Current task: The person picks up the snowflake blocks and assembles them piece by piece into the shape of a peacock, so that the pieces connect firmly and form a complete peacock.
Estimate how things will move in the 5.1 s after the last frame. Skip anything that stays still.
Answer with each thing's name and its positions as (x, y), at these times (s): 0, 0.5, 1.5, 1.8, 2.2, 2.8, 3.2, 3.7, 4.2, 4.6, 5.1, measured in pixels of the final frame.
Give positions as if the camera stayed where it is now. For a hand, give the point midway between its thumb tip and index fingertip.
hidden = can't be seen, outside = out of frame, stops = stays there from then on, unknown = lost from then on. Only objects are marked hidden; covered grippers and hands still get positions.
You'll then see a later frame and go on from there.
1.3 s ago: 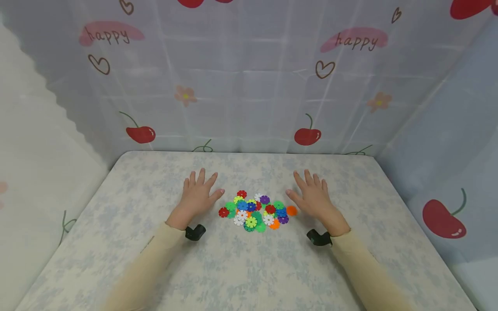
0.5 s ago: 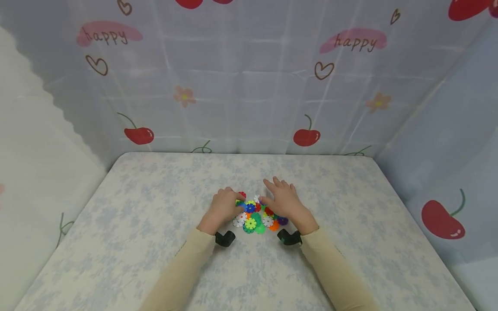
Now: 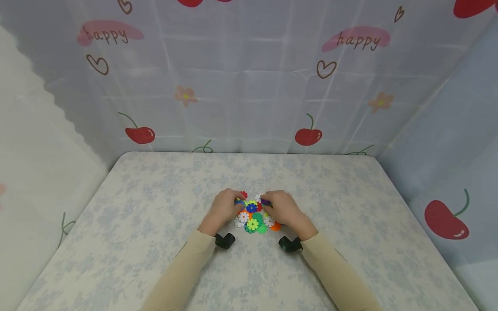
light blue snowflake block: (240, 204) (242, 203) (250, 186) (251, 187) (247, 184) (244, 183) (247, 186) (252, 191) (247, 184) (250, 185) (252, 187)
purple snowflake block: (265, 202) (265, 203) (262, 187) (261, 189) (257, 187) (252, 190) (253, 194) (255, 201) (250, 194) (251, 195) (251, 199)
red snowflake block: (272, 212) (272, 212) (272, 212) (272, 212) (272, 212) (271, 212) (266, 196) (261, 192) (255, 188) (257, 191) (259, 196)
left hand: (247, 203) (246, 201) (248, 188) (249, 190) (246, 186) (244, 182) (249, 186) (253, 191) (247, 182) (250, 186) (251, 187)
right hand: (263, 203) (264, 204) (265, 190) (263, 192) (261, 188) (273, 216) (271, 200) (266, 196) (272, 187) (280, 205) (279, 205)

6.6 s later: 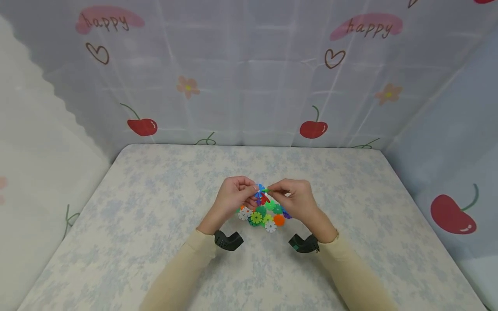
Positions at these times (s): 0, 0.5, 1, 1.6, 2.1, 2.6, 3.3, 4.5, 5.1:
light blue snowflake block: (261, 189) (251, 179) (254, 183) (259, 189) (259, 189) (258, 187) (241, 171) (256, 179) (258, 182)
purple snowflake block: (258, 199) (252, 190) (251, 193) (254, 200) (252, 200) (251, 199) (251, 172) (264, 173) (266, 178)
red snowflake block: (264, 199) (259, 188) (260, 193) hidden hidden hidden (249, 165) (258, 169) (261, 173)
light green snowflake block: (266, 191) (259, 182) hidden hidden hidden hidden (242, 162) (250, 169) (252, 172)
light blue snowflake block: (287, 207) (287, 207) (284, 205) (269, 188) (267, 188) (264, 187) (235, 163) (245, 176) (247, 178)
yellow-green snowflake block: (257, 218) (257, 218) (257, 218) (257, 218) (257, 218) (257, 218) (259, 215) (267, 182) (265, 185)
left hand: (260, 190) (252, 181) (254, 183) (258, 190) (257, 191) (257, 189) (242, 173) (255, 184) (256, 188)
right hand: (270, 192) (278, 190) (285, 204) (275, 189) (273, 189) (270, 186) (259, 217) (270, 187) (267, 189)

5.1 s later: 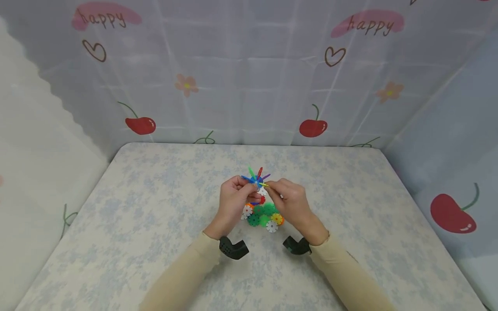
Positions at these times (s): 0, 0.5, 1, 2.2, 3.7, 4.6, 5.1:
light blue snowflake block: (257, 181) (248, 172) (238, 170) (241, 171) hidden hidden hidden
purple snowflake block: (265, 177) (255, 165) (245, 164) (250, 168) (242, 170) (259, 179) (258, 182)
red snowflake block: (260, 172) (248, 162) (240, 161) (244, 164) (236, 166) (257, 173) (258, 175)
light green snowflake block: (251, 172) (241, 165) (233, 164) (235, 165) (229, 165) (249, 173) (251, 173)
light blue snowflake block: (246, 178) (238, 173) (229, 169) (231, 170) (226, 170) (242, 170) (244, 169)
yellow-green snowflake block: (265, 185) (258, 174) (247, 172) (252, 175) (246, 176) (255, 185) (254, 186)
dark green snowflake block: (268, 208) (268, 208) (269, 207) (269, 184) (253, 180) (260, 189) (258, 191)
light green snowflake block: hidden hidden hidden (268, 206) (268, 205) (272, 181) (269, 183)
left hand: (256, 187) (248, 179) (237, 174) (244, 175) (241, 173) (250, 180) (250, 180)
right hand: (266, 189) (271, 180) (267, 206) (273, 184) (269, 205) (278, 182) (275, 185)

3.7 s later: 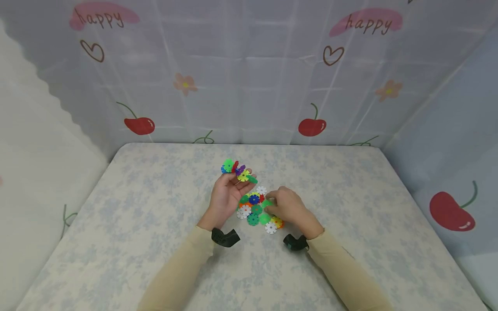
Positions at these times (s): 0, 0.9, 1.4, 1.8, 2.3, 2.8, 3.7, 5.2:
purple snowflake block: (240, 169) (258, 179) (257, 182) (259, 182) (259, 185) (238, 174) (245, 180) (253, 185)
red snowflake block: (235, 166) (256, 173) (256, 175) (258, 175) (260, 177) (241, 166) (251, 175) (257, 181)
light green snowflake block: (228, 165) (248, 173) (249, 172) (251, 171) (255, 172) (235, 161) (248, 168) (257, 173)
light blue snowflake block: (225, 169) (241, 169) (242, 169) (244, 170) (247, 171) (228, 161) (241, 162) (249, 169)
yellow-green snowflake block: (244, 175) (253, 185) (252, 186) (254, 186) (244, 183) (235, 180) hidden hidden
dark green snowflake block: (252, 180) (258, 188) (257, 190) (258, 191) (258, 192) (240, 186) (241, 187) (248, 191)
light green snowflake block: (267, 205) (270, 180) (268, 182) (267, 184) (266, 185) (246, 178) (252, 186) (260, 190)
dark blue snowflake block: (254, 199) (254, 199) (254, 199) (254, 199) (254, 199) (254, 199) (269, 182) (266, 182)
left hand: (239, 172) (248, 179) (249, 179) (251, 179) (255, 181) (233, 169) (243, 172) (251, 177)
right hand: (268, 204) (277, 182) (274, 184) (273, 185) (272, 185) (262, 193) (273, 181) (273, 178)

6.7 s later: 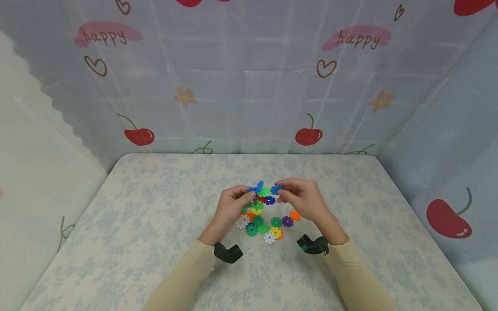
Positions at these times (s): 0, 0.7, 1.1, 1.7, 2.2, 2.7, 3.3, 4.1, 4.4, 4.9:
light blue snowflake block: (253, 189) (253, 189) (251, 188) (238, 180) (242, 182) (250, 189) (252, 190) (252, 193) (252, 194) (230, 177)
purple snowflake block: hidden hidden hidden (241, 188) (244, 192) hidden hidden hidden hidden (235, 179)
red snowflake block: (261, 199) (261, 199) (260, 199) (246, 186) (249, 191) hidden hidden hidden hidden hidden
light green snowflake block: (264, 192) (263, 192) (261, 193) (247, 180) (251, 184) (261, 194) hidden hidden hidden (233, 168)
light blue snowflake block: (259, 186) (259, 186) (257, 186) (241, 172) (246, 176) (260, 187) (262, 191) (261, 193) (260, 194) (227, 168)
light green snowflake block: hidden hidden hidden (248, 199) (248, 202) hidden hidden hidden hidden (246, 184)
dark blue snowflake block: (269, 200) (269, 199) (267, 200) (255, 187) (257, 194) (262, 199) (262, 202) (258, 203) (257, 204) (245, 170)
light blue snowflake block: (276, 189) (273, 189) (268, 190) (253, 174) (259, 180) (270, 191) (271, 194) (269, 198) (268, 199) (235, 160)
dark green snowflake block: (258, 221) (258, 221) (258, 221) (259, 224) (260, 220) (277, 184) (274, 187) (270, 192) (268, 192) (224, 160)
left hand: (258, 195) (257, 195) (256, 193) (240, 182) (243, 185) (254, 191) (256, 193) (256, 195) (256, 195) (232, 178)
right hand: (279, 190) (276, 190) (271, 189) (256, 228) (257, 223) (282, 184) (279, 187) (275, 193) stops

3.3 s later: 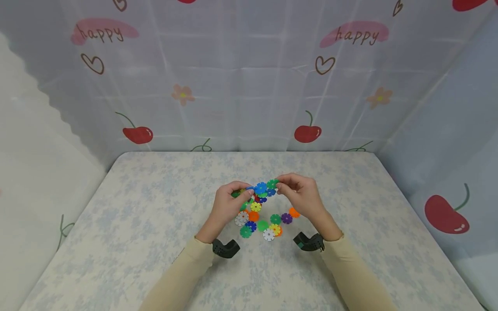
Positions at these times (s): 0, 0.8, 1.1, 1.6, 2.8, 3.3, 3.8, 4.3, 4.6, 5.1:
light blue snowflake block: (251, 187) (251, 191) (251, 191) (229, 175) (225, 173) (224, 173) (226, 174) (226, 176) stops
purple snowflake block: hidden hidden hidden (234, 177) (232, 169) (230, 168) (231, 168) (233, 171) stops
light green snowflake block: hidden hidden hidden (232, 166) (218, 167) (216, 167) (216, 171) (219, 170) stops
light blue snowflake block: (261, 188) (260, 191) (259, 192) (225, 166) (216, 173) (214, 173) (216, 178) (217, 176) (216, 178) (217, 180)
yellow-green snowflake block: hidden hidden hidden (233, 184) (236, 174) (234, 173) (234, 174) (235, 177) (237, 180) (238, 182)
dark green snowflake block: (236, 194) (236, 194) (237, 196) (238, 191) (245, 173) (243, 173) (244, 171) (245, 177) (245, 180) (246, 181)
light green snowflake block: hidden hidden hidden (245, 181) (240, 161) (237, 160) (235, 160) (239, 164) (239, 168) (241, 169)
dark blue snowflake block: (261, 200) (257, 200) (256, 201) (243, 168) (226, 155) (224, 154) (222, 157) (226, 158) (227, 161) (228, 163)
light blue snowflake block: (270, 192) (268, 195) (267, 196) (234, 157) (212, 159) (210, 160) (210, 166) (214, 162) (213, 165) (214, 166)
dark green snowflake block: (272, 184) (269, 189) (267, 189) (222, 157) (205, 172) (203, 173) (207, 179) stops
light green snowflake block: (263, 226) (263, 226) (263, 226) (263, 226) (263, 226) (263, 225) (264, 221) (264, 221) (264, 220) (263, 200)
left hand: (255, 191) (255, 193) (255, 193) (231, 176) (227, 174) (226, 173) (229, 172) (230, 172) (233, 174) (236, 177)
right hand: (278, 184) (274, 190) (271, 189) (270, 189) (266, 219) (265, 223) (266, 223) (266, 223) (267, 221) (268, 199)

